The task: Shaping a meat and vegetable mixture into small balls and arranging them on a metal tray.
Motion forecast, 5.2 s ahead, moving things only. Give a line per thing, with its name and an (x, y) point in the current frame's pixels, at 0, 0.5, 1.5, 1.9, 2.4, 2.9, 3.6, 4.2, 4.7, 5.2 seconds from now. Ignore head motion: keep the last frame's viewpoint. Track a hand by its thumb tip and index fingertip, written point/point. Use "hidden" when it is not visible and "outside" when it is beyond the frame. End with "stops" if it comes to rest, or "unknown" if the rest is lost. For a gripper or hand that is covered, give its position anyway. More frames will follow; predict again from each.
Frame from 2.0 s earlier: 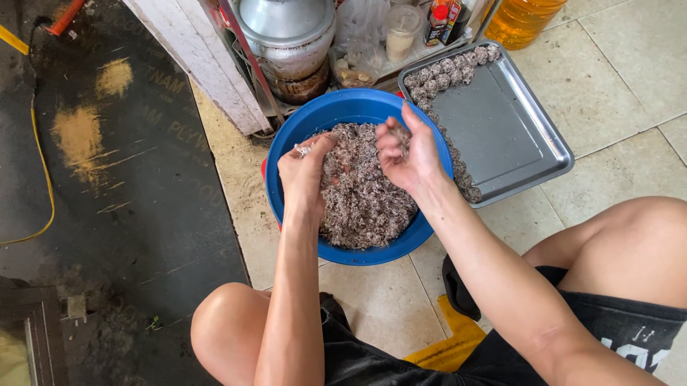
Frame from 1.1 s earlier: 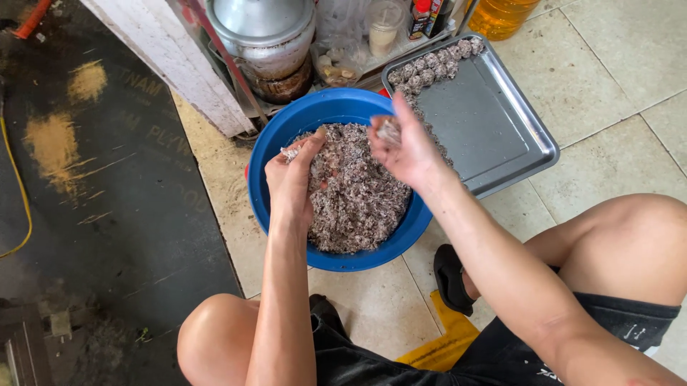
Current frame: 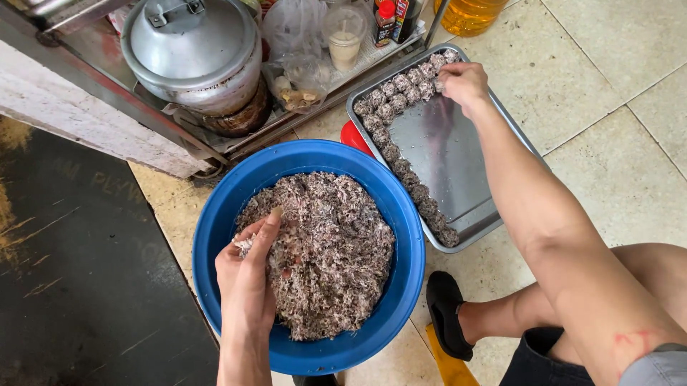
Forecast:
meat mixture ball: (440, 84) (452, 62) stops
meat mixture ball: hidden hidden (286, 245) (342, 223) (336, 244) (338, 213) (342, 216) (412, 184) (459, 77) (457, 77)
small lump of meat mixture: (245, 244) (240, 250) (273, 269) (256, 270) (254, 268) (254, 254) (254, 252) (270, 245) (279, 236) (278, 243)
left hand: (273, 216)/(280, 215) (265, 222)/(275, 226) (242, 248)/(289, 244) (207, 250)/(267, 238) (206, 245)/(267, 233) (209, 232)/(261, 224) (205, 231)/(257, 220) (233, 219)/(281, 214) (247, 213)/(293, 206) (237, 216)/(291, 213)
right hand: (443, 73)/(440, 69) (446, 75)/(452, 66) (247, 260)/(285, 268) (336, 183)/(318, 221) (324, 202)/(332, 231) (339, 194)/(326, 203) (339, 190)/(328, 206) (419, 150)/(405, 171) (465, 70)/(460, 67) (455, 71)/(457, 63)

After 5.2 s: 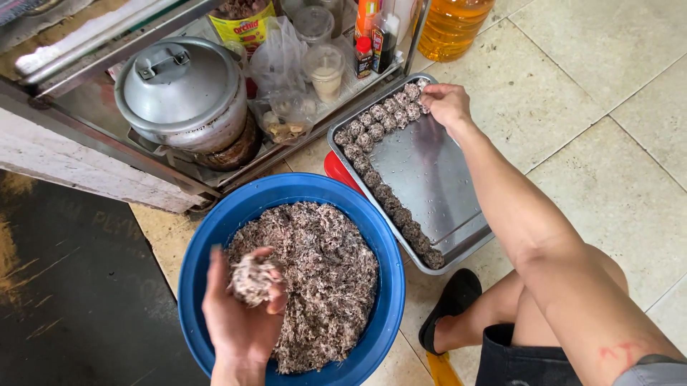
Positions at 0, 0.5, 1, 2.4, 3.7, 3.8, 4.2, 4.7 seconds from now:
meat mixture ball: hidden hidden (289, 313) (316, 260) (392, 178) (414, 140) (435, 92) (421, 94)
small lump of meat mixture: (253, 279) (297, 277) hidden (221, 313) (224, 297) (228, 292) (244, 284) (258, 283)
left hand: (212, 256)/(264, 248) (254, 263)/(296, 252) (256, 272)/(301, 288) (167, 297)/(230, 274) (181, 283)/(237, 260) (186, 279)/(241, 257) (217, 270)/(254, 260) (243, 259)/(261, 247)
right hand: (423, 98)/(424, 90) (280, 281)/(286, 271) (260, 293)/(293, 294) (319, 222)/(311, 237) (389, 146)/(389, 165) (412, 111)/(411, 129) (438, 98)/(436, 77) (415, 104)/(414, 88)

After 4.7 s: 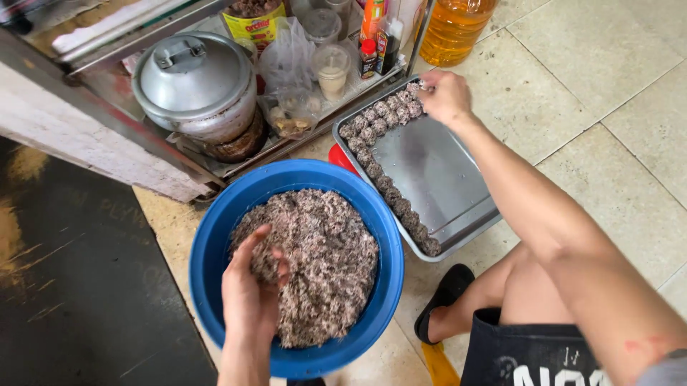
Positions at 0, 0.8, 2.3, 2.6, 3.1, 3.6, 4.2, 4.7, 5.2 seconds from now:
small lump of meat mixture: (264, 261) (286, 248) (290, 246) (324, 235) (311, 237) (298, 245) (321, 245) (334, 243) (334, 237)
left hand: (250, 236)/(267, 226) (264, 252)/(276, 238) (223, 249)/(225, 242) (223, 249)/(224, 245) (226, 250)/(229, 242) (248, 253)/(242, 243) (235, 247)/(230, 240) stops
right hand: (419, 96)/(419, 80) (260, 254)/(267, 247) (299, 219)/(281, 236) (320, 211)/(315, 226) (311, 218)/(297, 232) (265, 249)/(259, 236) (302, 214)/(302, 224) (322, 200)/(330, 229) (335, 198)/(329, 226)

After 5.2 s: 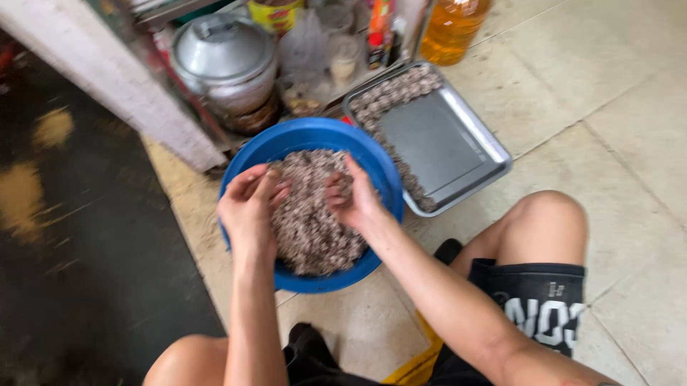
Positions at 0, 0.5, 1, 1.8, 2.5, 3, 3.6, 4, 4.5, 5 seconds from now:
small lump of meat mixture: (343, 190) (352, 181) (390, 117) (383, 125) (377, 125) stops
large handful of meat mixture: hidden hidden hidden hidden hidden hidden (278, 176) (269, 195) (264, 204) (297, 203)
left hand: (271, 173)/(264, 169) (268, 173)/(262, 169) (270, 173)/(264, 168) (267, 170)/(262, 165) (231, 185)/(239, 180) (228, 218)/(245, 227) (221, 228)/(239, 230) (215, 224)/(237, 225) (233, 201)/(262, 180) (266, 190)/(289, 179)
right hand: (347, 155)/(341, 178) (350, 151)/(345, 170) (391, 101)/(386, 103) (380, 123)/(385, 112) (308, 206)/(310, 183) (291, 179)/(298, 157) (264, 186)/(282, 165) (287, 215)/(276, 178) (283, 183)/(275, 186) (303, 174)/(301, 175)

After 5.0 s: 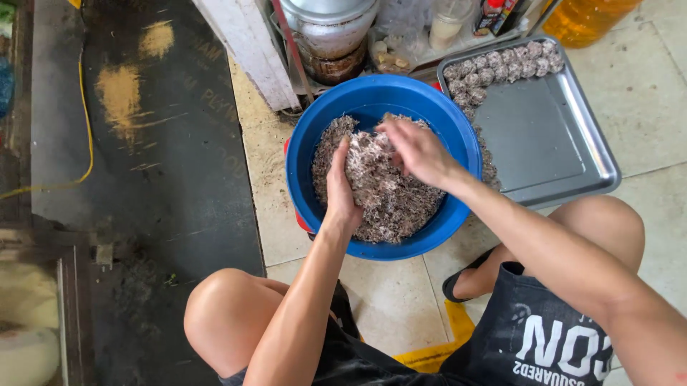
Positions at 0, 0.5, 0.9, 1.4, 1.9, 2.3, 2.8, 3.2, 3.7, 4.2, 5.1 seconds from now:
large handful of meat mixture: (368, 163) (383, 163) (373, 168) (359, 169) (375, 187) (372, 182) (348, 161) (340, 157) (336, 157) (340, 156) (348, 145)
meat mixture ball: hidden hidden (416, 129) (414, 156) (404, 138) (416, 153) (414, 143) (409, 156) (411, 154) (417, 149) (491, 98)
left hand: (341, 142)/(365, 136) (372, 143)/(386, 144) (352, 142)/(372, 144) (335, 140)/(357, 138) (363, 148)/(386, 152) (360, 146)/(384, 149) (328, 131)/(357, 131) (317, 124)/(349, 122) (314, 124)/(343, 122) (317, 123)/(347, 121) (330, 114)/(354, 109)
right hand: (382, 134)/(377, 135) (377, 137)/(388, 144) (406, 115)/(401, 142) (399, 136)/(396, 138) (415, 116)/(394, 123) (422, 119)/(411, 141) (412, 127)/(395, 135) (413, 110)/(404, 144) (417, 125)/(405, 142) (420, 127)/(406, 137) (499, 77)/(492, 92)

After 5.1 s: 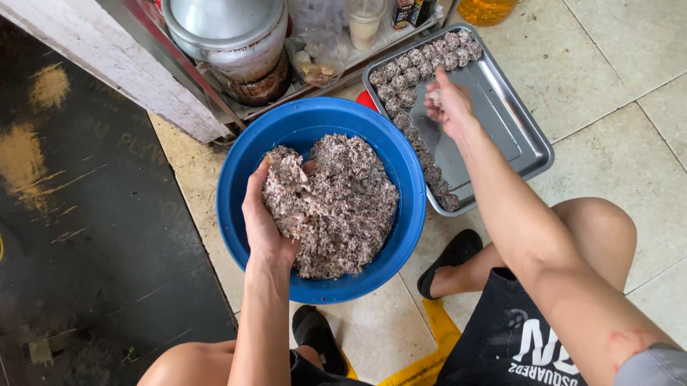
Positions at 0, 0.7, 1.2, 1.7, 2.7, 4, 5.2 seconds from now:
large handful of meat mixture: (288, 193) (294, 194) (301, 208) (315, 226) (305, 202) (298, 197) (307, 190)
meat mixture ball: hidden hidden hidden (322, 185) (369, 173) (355, 175) (442, 80)
left hand: (259, 165)/(287, 152) (264, 159)/(304, 152) (271, 173)/(297, 156) (285, 187)/(313, 181) (262, 184)/(294, 173) (261, 174)/(295, 163) (274, 161)/(306, 151)
right hand: (438, 73)/(435, 89) (394, 106)/(400, 106) (286, 190)/(306, 196) (293, 195)/(313, 199) (357, 152)/(363, 161) (365, 142)/(358, 164) (442, 78)/(442, 67)

